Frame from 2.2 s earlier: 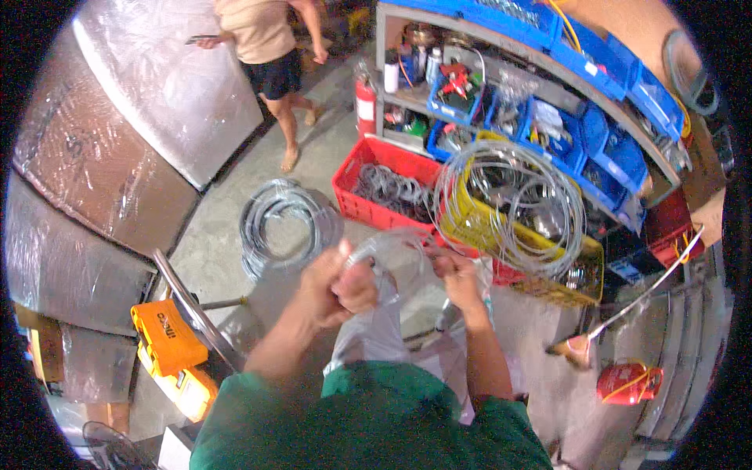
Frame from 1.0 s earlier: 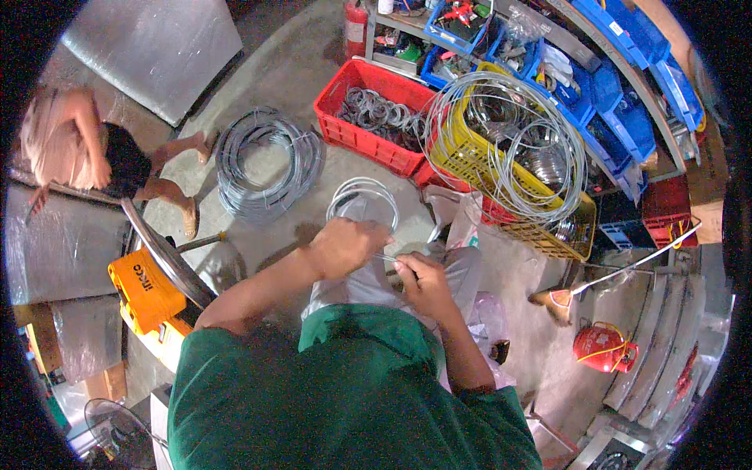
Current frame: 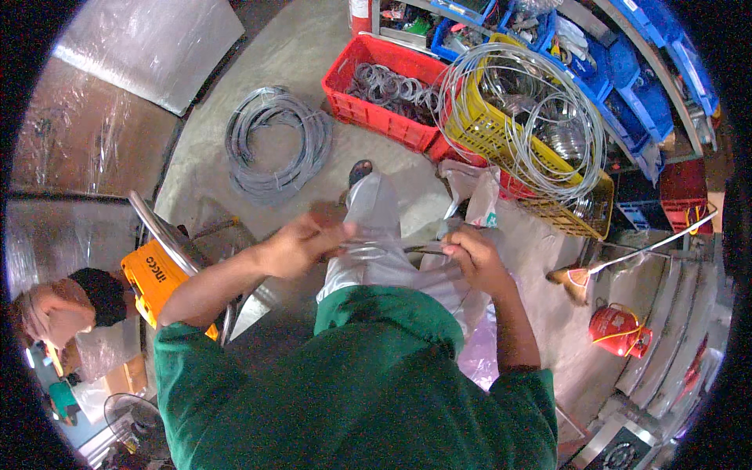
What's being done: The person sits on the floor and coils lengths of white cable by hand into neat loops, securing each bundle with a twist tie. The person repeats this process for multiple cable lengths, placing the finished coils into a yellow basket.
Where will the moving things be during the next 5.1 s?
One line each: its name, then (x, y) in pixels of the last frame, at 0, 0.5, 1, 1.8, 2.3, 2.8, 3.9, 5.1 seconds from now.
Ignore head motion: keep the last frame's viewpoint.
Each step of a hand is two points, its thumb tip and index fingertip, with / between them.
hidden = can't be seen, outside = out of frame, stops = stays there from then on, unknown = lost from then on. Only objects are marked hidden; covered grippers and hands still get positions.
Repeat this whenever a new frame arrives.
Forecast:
small coil of silver-white cable: (367, 241) (189, 155) (371, 168) (369, 146) (261, 89) (385, 131) (309, 118) (413, 160)
left hand: (346, 228)/(329, 251) (123, 162)/(135, 207) (313, 147)/(323, 186) (322, 128)/(337, 156) (209, 91)/(216, 108) (327, 113)/(335, 148) (262, 109)/(278, 127) (341, 118)/(357, 172)
right hand: (446, 248)/(450, 243) (436, 233)/(436, 238) (456, 144)/(444, 151) (390, 212)/(378, 203) (487, 271)/(487, 278) (471, 193)/(457, 188) (440, 259)/(424, 248) (501, 201)/(487, 197)

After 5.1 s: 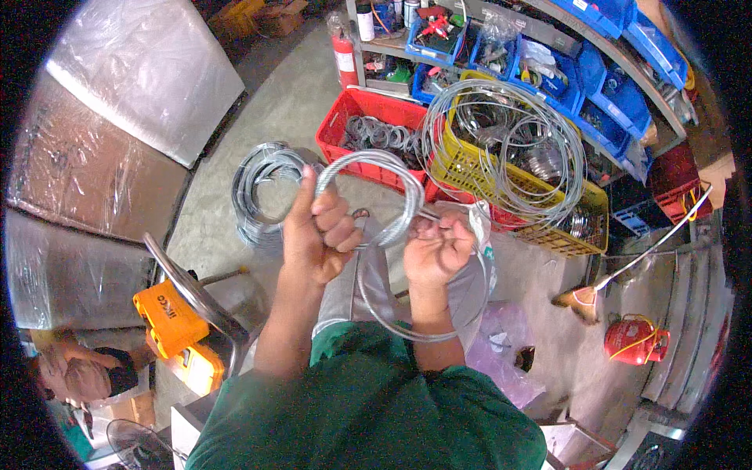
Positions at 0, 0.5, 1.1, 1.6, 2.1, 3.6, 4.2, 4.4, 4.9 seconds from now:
small coil of silver-white cable: (370, 197) (380, 222) (387, 243) (395, 273) (415, 292) (387, 276) (375, 282) (380, 281) (365, 282)
left hand: (309, 169)/(322, 210) (336, 195)/(355, 220) (362, 213)/(377, 237) (364, 245)/(383, 269) (379, 266)/(408, 283) (365, 254)/(381, 261) (356, 266)/(363, 279) (355, 257)/(368, 273) (341, 246)/(351, 266)
right hand: (461, 225)/(446, 222) (382, 231)/(368, 210) (373, 213)/(370, 210) (478, 116)/(460, 134) (344, 183)/(338, 206) (415, 290)/(404, 291) (402, 298)/(395, 298) (405, 295)/(394, 297) (409, 299)/(414, 282)

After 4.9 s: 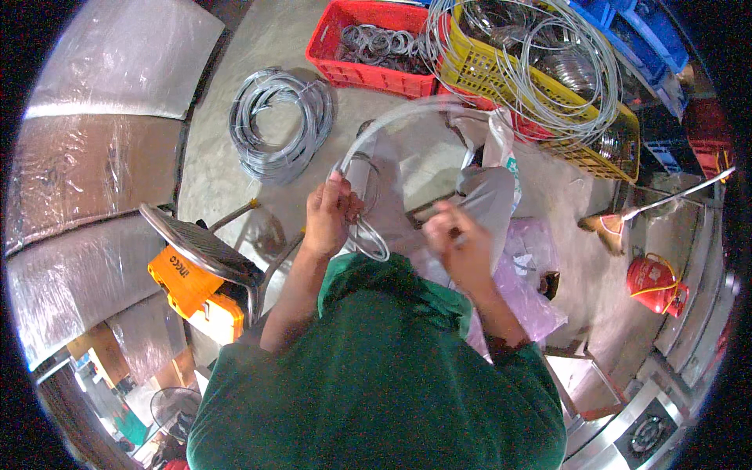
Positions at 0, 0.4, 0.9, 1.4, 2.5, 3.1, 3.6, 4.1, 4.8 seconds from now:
small coil of silver-white cable: (365, 211) (392, 230) (370, 245) (423, 261) (403, 202) (404, 198) (407, 176) (412, 179) (388, 213)
left hand: (332, 173)/(347, 194) (381, 206)/(385, 221) (366, 219)/(364, 244) (376, 224)/(372, 258) (370, 183)/(373, 212) (351, 176)/(354, 211) (357, 166)/(373, 200) (364, 176)/(404, 179) (385, 156)/(384, 186)
right hand: (417, 231)/(422, 209) (402, 207)/(415, 184) (464, 149)/(482, 129) (478, 94)/(473, 102) (407, 223)/(399, 205) (512, 201)/(516, 195) (436, 201)/(434, 199) (442, 175)/(444, 182) (481, 190)/(484, 187)

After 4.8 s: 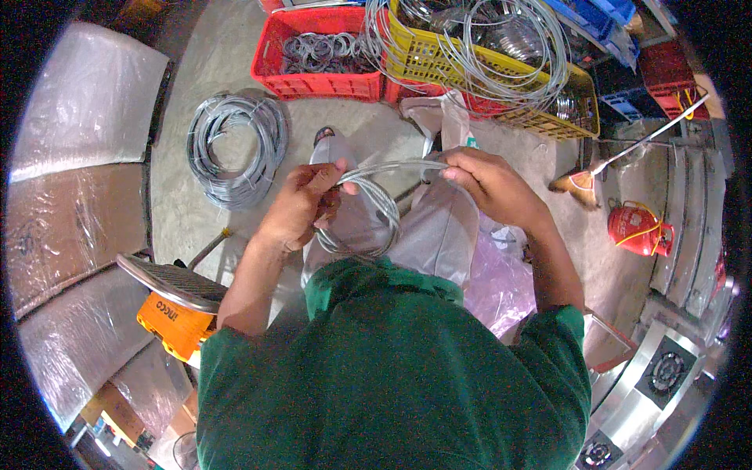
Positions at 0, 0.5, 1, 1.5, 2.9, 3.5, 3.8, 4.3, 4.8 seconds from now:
small coil of silver-white cable: (357, 216) (391, 194) (374, 167) (370, 211) (389, 225) (398, 224) (408, 215) (405, 237) (401, 241)
left hand: (343, 161)/(348, 190) (352, 146)/(364, 178) (331, 138)/(345, 168) (316, 181)/(367, 213) (346, 185)/(346, 219) (394, 268)/(398, 234) (393, 238)/(395, 207) (392, 256)/(392, 236) (403, 260)/(403, 246)
right hand: (445, 175)/(447, 172) (439, 142)/(424, 154) (404, 176)/(387, 175) (405, 211)/(400, 203) (427, 220)/(423, 227) (413, 229)/(407, 229) (421, 227)/(414, 227) (434, 229)/(426, 233) (417, 240)/(413, 251)

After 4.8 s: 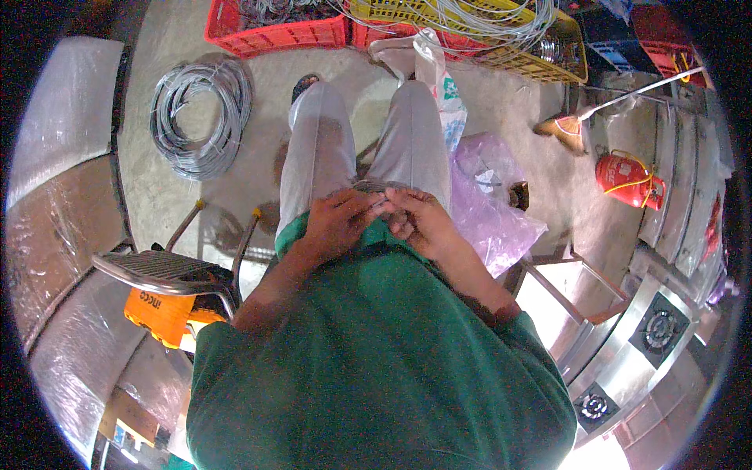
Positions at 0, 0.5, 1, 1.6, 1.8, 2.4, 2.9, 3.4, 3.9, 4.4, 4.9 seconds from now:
small coil of silver-white cable: (374, 190) (370, 186) (363, 175) (360, 183) (361, 184) (358, 183) (358, 183) (359, 180) (368, 186) (368, 187) (367, 180)
left hand: (378, 211)/(376, 196) (362, 161)/(361, 166) (348, 171)/(348, 157) (337, 180)/(335, 168) (340, 180)/(339, 168) (345, 173)/(347, 166) (344, 173)/(343, 166) (345, 174)/(344, 163) (347, 182)/(347, 168) (352, 177)/(351, 174) (357, 169)/(353, 165)
right hand: (391, 188)/(389, 200) (381, 170)/(381, 158) (375, 149)/(375, 142) (364, 166)/(362, 158) (363, 171)/(368, 164) (365, 173)/(371, 169) (365, 173)/(372, 165) (367, 167)/(373, 163) (365, 171)/(371, 173) (366, 178)/(372, 179) (369, 173)/(380, 172)

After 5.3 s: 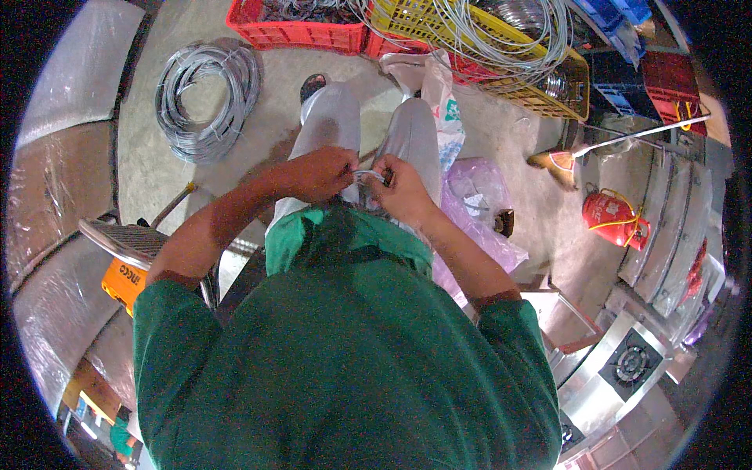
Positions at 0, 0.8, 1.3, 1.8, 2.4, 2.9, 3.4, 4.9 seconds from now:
left hand: (351, 180)/(349, 174) (355, 186)/(347, 180) (352, 185)/(344, 180) (350, 186)/(344, 183) (346, 189)/(341, 182) (348, 187)/(346, 179) (356, 192)/(354, 181) (347, 200)/(343, 190)
right hand: (366, 177)/(376, 178) (366, 187)/(375, 185) (360, 186)/(373, 183) (362, 186)/(375, 183) (360, 191)/(371, 184) (363, 192)/(356, 179) (369, 194)/(382, 192) (363, 197)/(376, 198)

